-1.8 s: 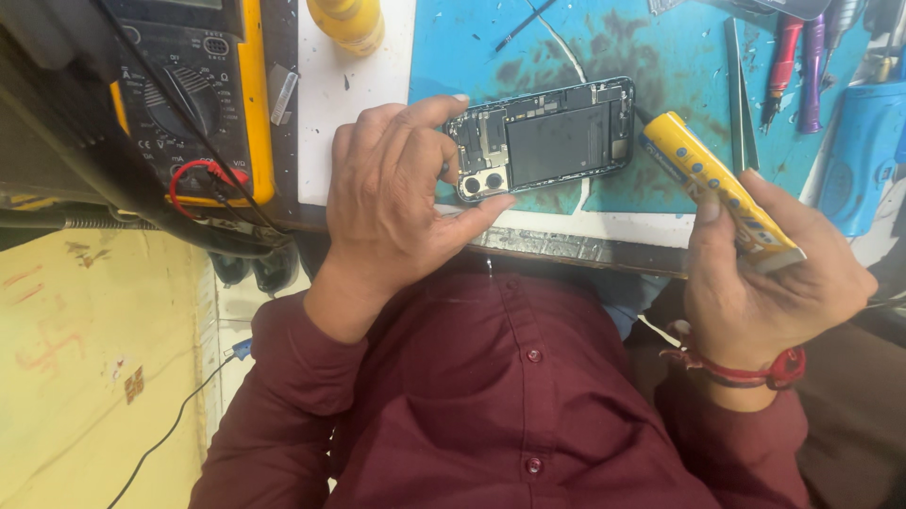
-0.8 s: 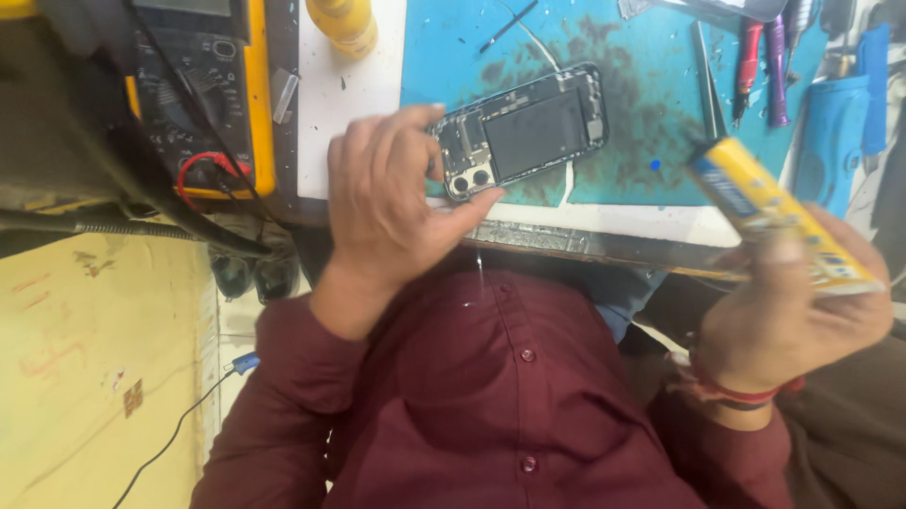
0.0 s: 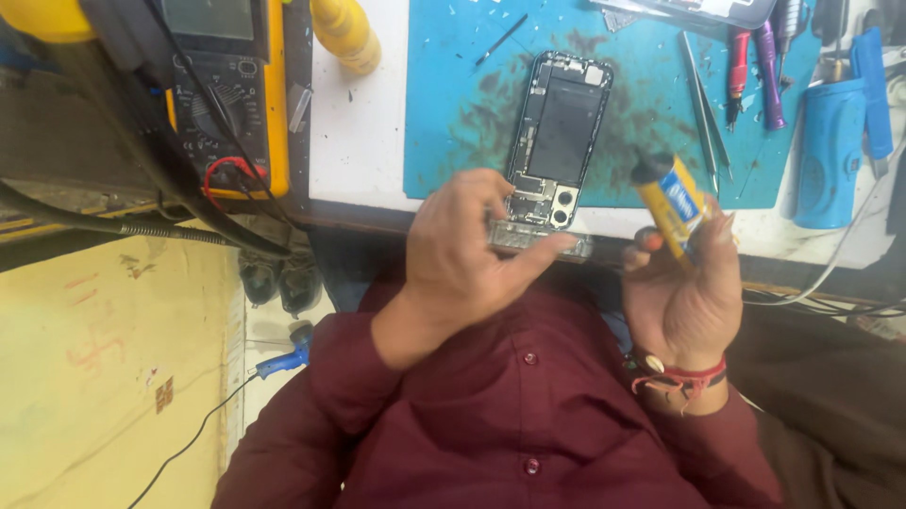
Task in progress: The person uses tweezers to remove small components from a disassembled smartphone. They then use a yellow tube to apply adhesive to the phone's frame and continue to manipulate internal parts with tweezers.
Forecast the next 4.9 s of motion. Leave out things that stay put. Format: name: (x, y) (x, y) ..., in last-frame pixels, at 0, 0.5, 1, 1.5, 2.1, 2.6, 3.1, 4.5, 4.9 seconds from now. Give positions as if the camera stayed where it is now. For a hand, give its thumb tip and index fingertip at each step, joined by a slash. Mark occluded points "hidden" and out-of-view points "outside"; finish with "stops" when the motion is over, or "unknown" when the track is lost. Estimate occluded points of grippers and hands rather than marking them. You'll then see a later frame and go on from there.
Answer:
yellow adhesive tube: (675, 206) (599, 255) (597, 250) (599, 258) (586, 265) hidden hidden hidden hidden
metal tweezers: (705, 110) (705, 110) (705, 110) (705, 110) (705, 110) (705, 110) (777, 121) (654, 79) (671, 75)
left hand: (540, 232)/(495, 206) (462, 147)/(514, 170) (466, 151)/(520, 181) (479, 153)/(522, 189) (521, 173)/(574, 155) (502, 154)/(504, 124) (556, 90)/(532, 52) (561, 87)/(536, 33) (565, 90)/(534, 30)
right hand: (725, 222)/(698, 198) (617, 274)/(619, 246) (614, 273)/(620, 245) (606, 285)/(624, 257) (582, 281)/(618, 267) (723, 75)/(768, 54) (725, 86)/(741, 86) (585, 47)/(600, 23) (605, 41)/(619, 26)

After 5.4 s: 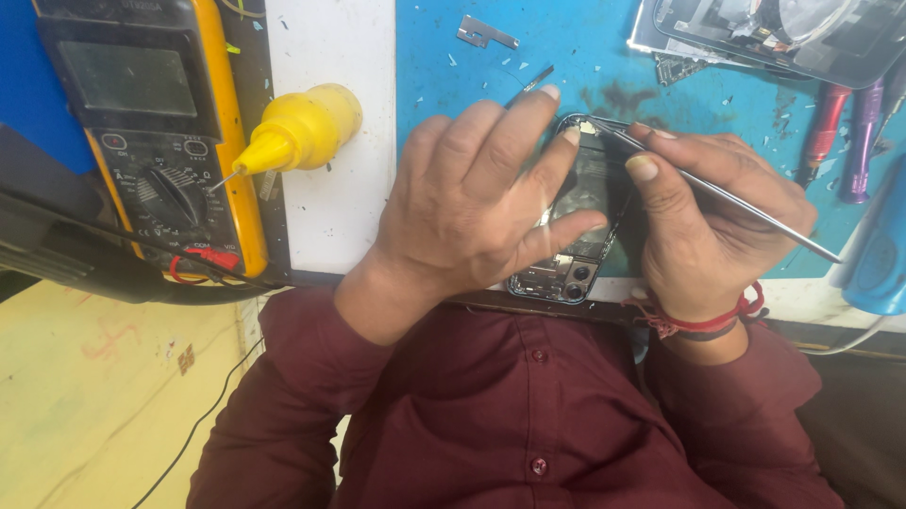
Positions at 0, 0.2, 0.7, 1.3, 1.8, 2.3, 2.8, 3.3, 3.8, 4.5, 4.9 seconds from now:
metal tweezers: (718, 191) (718, 193) (709, 195) (715, 206) (721, 207) (732, 211) (734, 213) (750, 215) (749, 231) stops
left hand: (591, 215)/(562, 134) (593, 216)/(563, 130) (593, 214)/(564, 123) (591, 211)/(564, 121) (591, 213)/(564, 124) (591, 213)/(564, 125) (589, 212)/(565, 125) (587, 212)/(564, 125) (596, 225)/(568, 143) (635, 240)/(605, 144) (637, 239)/(607, 140)
right hand: (634, 154)/(656, 136) (631, 156)/(655, 137) (628, 157)/(652, 139) (638, 167)/(664, 150) (647, 166)/(672, 150) (659, 167)/(683, 152) (663, 169)/(683, 160) (685, 170)/(707, 161) (683, 185)/(706, 175) (673, 179)/(698, 166) (676, 177)/(700, 164)

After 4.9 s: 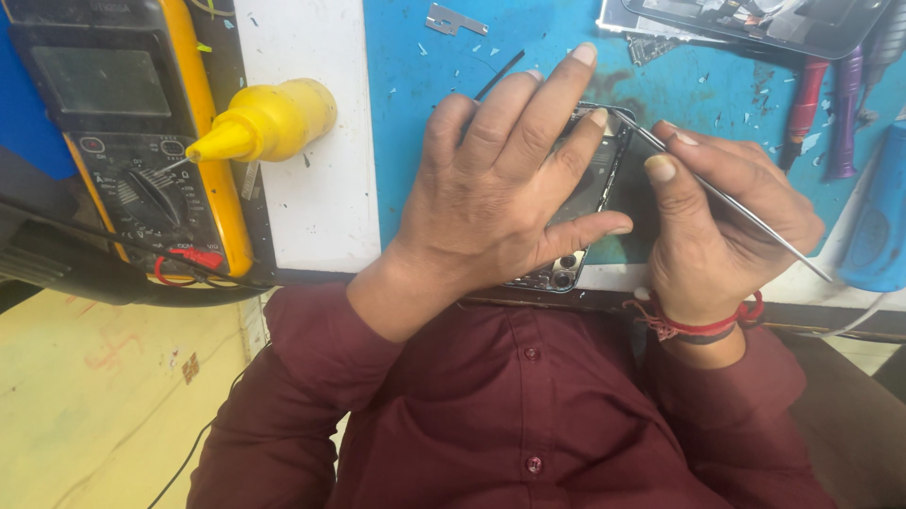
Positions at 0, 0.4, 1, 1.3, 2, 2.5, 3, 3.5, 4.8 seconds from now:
metal tweezers: (723, 195) (727, 198) (730, 198) (728, 196) (740, 195) (736, 197) (742, 197) (798, 207) (779, 269)
left hand: (617, 218)/(581, 118) (619, 216)/(578, 119) (620, 214)/(581, 116) (616, 217)/(581, 118) (621, 216)/(582, 118) (618, 220)/(587, 118) (631, 219)/(592, 114) (631, 226)/(593, 130) (550, 253)/(618, 177)
right hand: (653, 153)/(676, 137) (655, 154)/(678, 139) (656, 153)/(680, 139) (657, 151)/(682, 137) (676, 154)/(700, 147) (670, 153)/(695, 147) (678, 155)/(702, 144) (749, 167)/(767, 152) (735, 239)/(769, 216)

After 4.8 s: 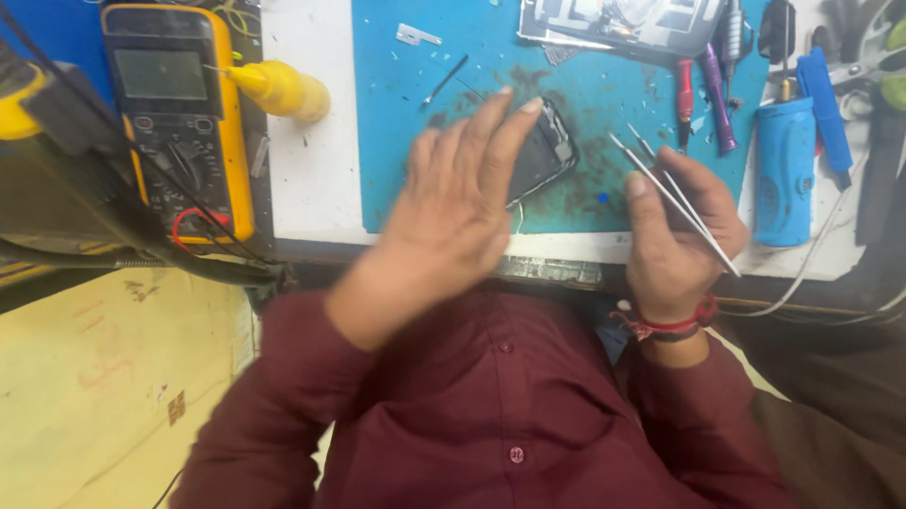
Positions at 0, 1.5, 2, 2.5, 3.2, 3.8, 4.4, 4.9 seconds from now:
disassembled smartphone: (510, 167) (474, 158) stops
metal tweezers: (677, 202) (647, 231) (633, 222) (629, 226) (626, 217) (613, 219) (609, 219) (604, 216)
left hand: (494, 199)/(519, 102) (542, 223)/(534, 197) (537, 223)/(536, 195) (544, 221)/(533, 186) (554, 225)/(539, 172) (548, 226)/(538, 174) stops
right hand: (640, 182)/(661, 160) (595, 204)/(604, 202) (590, 195)/(596, 191) (585, 194)/(591, 189) (583, 189)/(589, 181) (576, 189)/(582, 177) (573, 187)/(581, 177) (568, 188)/(577, 176)

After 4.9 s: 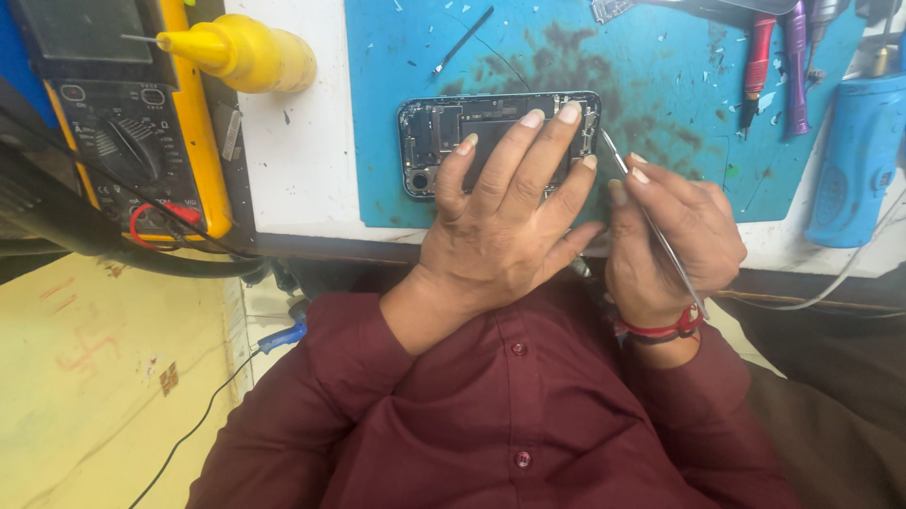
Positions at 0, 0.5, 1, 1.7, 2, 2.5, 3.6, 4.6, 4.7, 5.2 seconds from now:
metal tweezers: (655, 223) (653, 223) (648, 216) (620, 199) (608, 191) (604, 216) (627, 209) (622, 191) (621, 190) (619, 175)
left hand: (581, 225)/(576, 169) (580, 225)/(578, 167) (582, 227)/(575, 169) (570, 220)/(554, 178) (557, 219)/(554, 181) stops
right hand: (610, 185)/(627, 174) (610, 183)/(629, 171) (612, 178)/(629, 169) (655, 178)/(653, 132) (633, 185)/(607, 134) (628, 197)/(604, 157) (637, 195)/(621, 161) (640, 184)/(623, 152) (630, 184)/(611, 152) (625, 175)/(607, 142)

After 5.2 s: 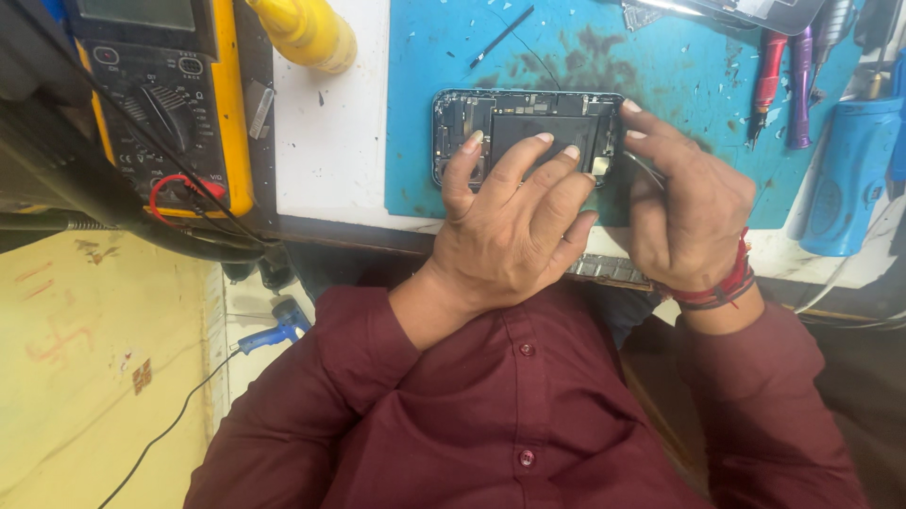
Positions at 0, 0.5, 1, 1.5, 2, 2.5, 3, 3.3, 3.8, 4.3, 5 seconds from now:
disassembled smartphone: (528, 139) (528, 139) (528, 139) (526, 144) (530, 167) (529, 163) (537, 166) stops
metal tweezers: (648, 170) (644, 215) (756, 234) (646, 146) (695, 220) (690, 124) (689, 120) (697, 117) (707, 97) (718, 96) (668, 37)
left hand: (581, 213)/(584, 174) (589, 216)/(587, 178) (465, 192)/(412, 133) (466, 193)/(412, 112) (508, 198)/(516, 163) (554, 200)/(548, 198) (555, 197)/(545, 199) (556, 205)/(553, 184) (593, 175)/(553, 82) (602, 163)/(548, 86) (590, 167)/(537, 96)
right hand: (652, 171)/(641, 136) (656, 204)/(638, 176) (716, 218)/(689, 194) (619, 139)/(643, 84) (664, 198)/(686, 152) (633, 96)/(642, 81) (630, 95)/(645, 82) (635, 90)/(646, 82) (642, 73)/(645, 72) (658, 71)/(658, 66) (623, 54)/(632, 50)

